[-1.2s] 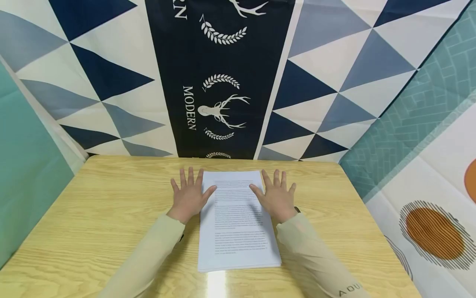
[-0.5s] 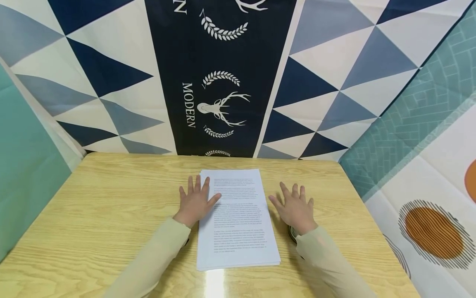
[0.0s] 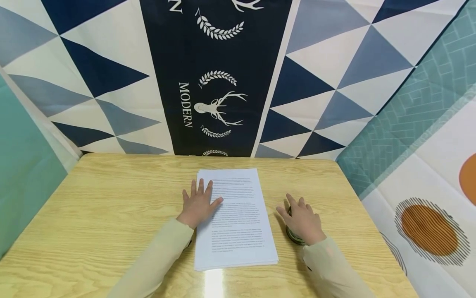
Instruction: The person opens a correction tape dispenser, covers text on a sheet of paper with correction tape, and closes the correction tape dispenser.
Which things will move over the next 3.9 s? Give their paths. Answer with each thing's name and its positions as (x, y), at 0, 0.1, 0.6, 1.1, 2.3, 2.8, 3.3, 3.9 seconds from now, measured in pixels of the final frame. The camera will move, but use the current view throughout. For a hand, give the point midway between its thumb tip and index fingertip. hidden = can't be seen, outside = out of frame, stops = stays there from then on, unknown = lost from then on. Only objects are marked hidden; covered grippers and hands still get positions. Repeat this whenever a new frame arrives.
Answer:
black and green correction tape dispenser: (292, 229) (292, 229) (293, 218) (291, 217) (279, 205) (264, 206) (256, 204) (246, 202)
small dark dispenser cap: hidden (289, 206) (293, 207) (289, 207) (272, 194) (256, 195) (246, 195) (235, 194)
right hand: (290, 202) (292, 204) (298, 213) (299, 220) (287, 205) (272, 205) (263, 203) (253, 200)

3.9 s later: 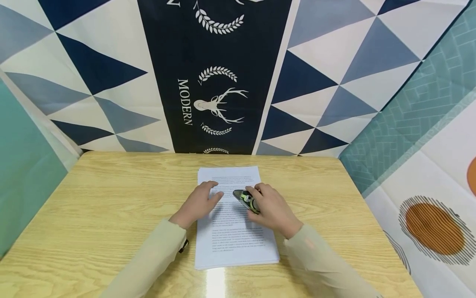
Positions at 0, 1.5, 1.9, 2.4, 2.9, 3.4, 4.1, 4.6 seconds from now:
black and green correction tape dispenser: (248, 201) (239, 197) (240, 197) (241, 198) (241, 202) (243, 210) (237, 209) (238, 211)
small dark dispenser cap: (237, 193) (218, 193) (216, 193) (219, 194) (219, 200) (216, 208) (211, 209) (212, 211)
left hand: (227, 188) (232, 195) (232, 195) (234, 194) (235, 201) (233, 212) (227, 214) (227, 215)
right hand: (255, 199) (251, 189) (249, 196) (247, 198) (247, 203) (248, 211) (243, 210) (244, 212)

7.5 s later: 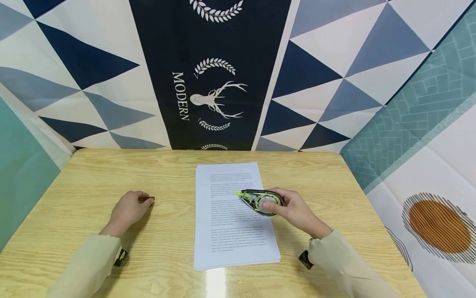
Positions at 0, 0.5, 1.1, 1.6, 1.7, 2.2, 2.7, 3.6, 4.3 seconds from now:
black and green correction tape dispenser: (261, 201) (261, 203) (263, 203) (264, 202) (264, 202) (263, 201) (254, 192) (243, 185) (236, 182)
left hand: (159, 200) (157, 197) (168, 182) (206, 184) (211, 184) (217, 188) (219, 190) unknown
right hand: (268, 201) (268, 201) (269, 201) (271, 200) (272, 201) (270, 198) (261, 189) (250, 182) (242, 180)

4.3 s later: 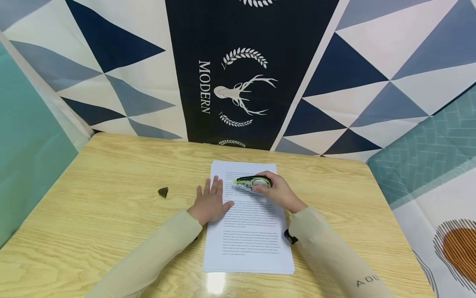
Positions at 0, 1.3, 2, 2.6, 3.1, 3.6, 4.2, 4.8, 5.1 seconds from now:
black and green correction tape dispenser: (254, 184) (245, 179) stops
right hand: (261, 182) (251, 178) (248, 177) stops

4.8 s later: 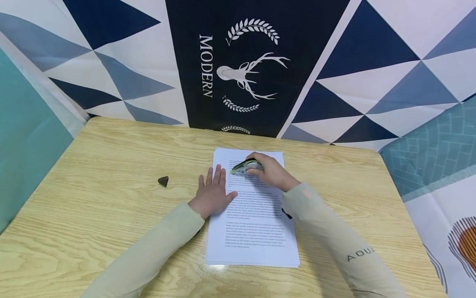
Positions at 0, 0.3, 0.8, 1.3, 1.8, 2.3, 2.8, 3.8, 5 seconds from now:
black and green correction tape dispenser: (248, 166) (248, 167) (250, 166) (252, 167) (253, 167) (255, 167) (256, 169) (264, 177) (271, 186)
right hand: (253, 166) (253, 166) (255, 166) (258, 166) (259, 166) (261, 167) (262, 168) (272, 176) (278, 184)

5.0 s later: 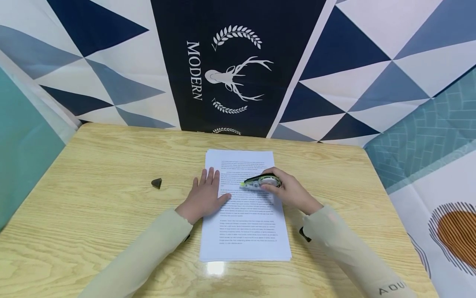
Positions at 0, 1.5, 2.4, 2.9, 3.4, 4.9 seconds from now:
right hand: (268, 181) (262, 187) stops

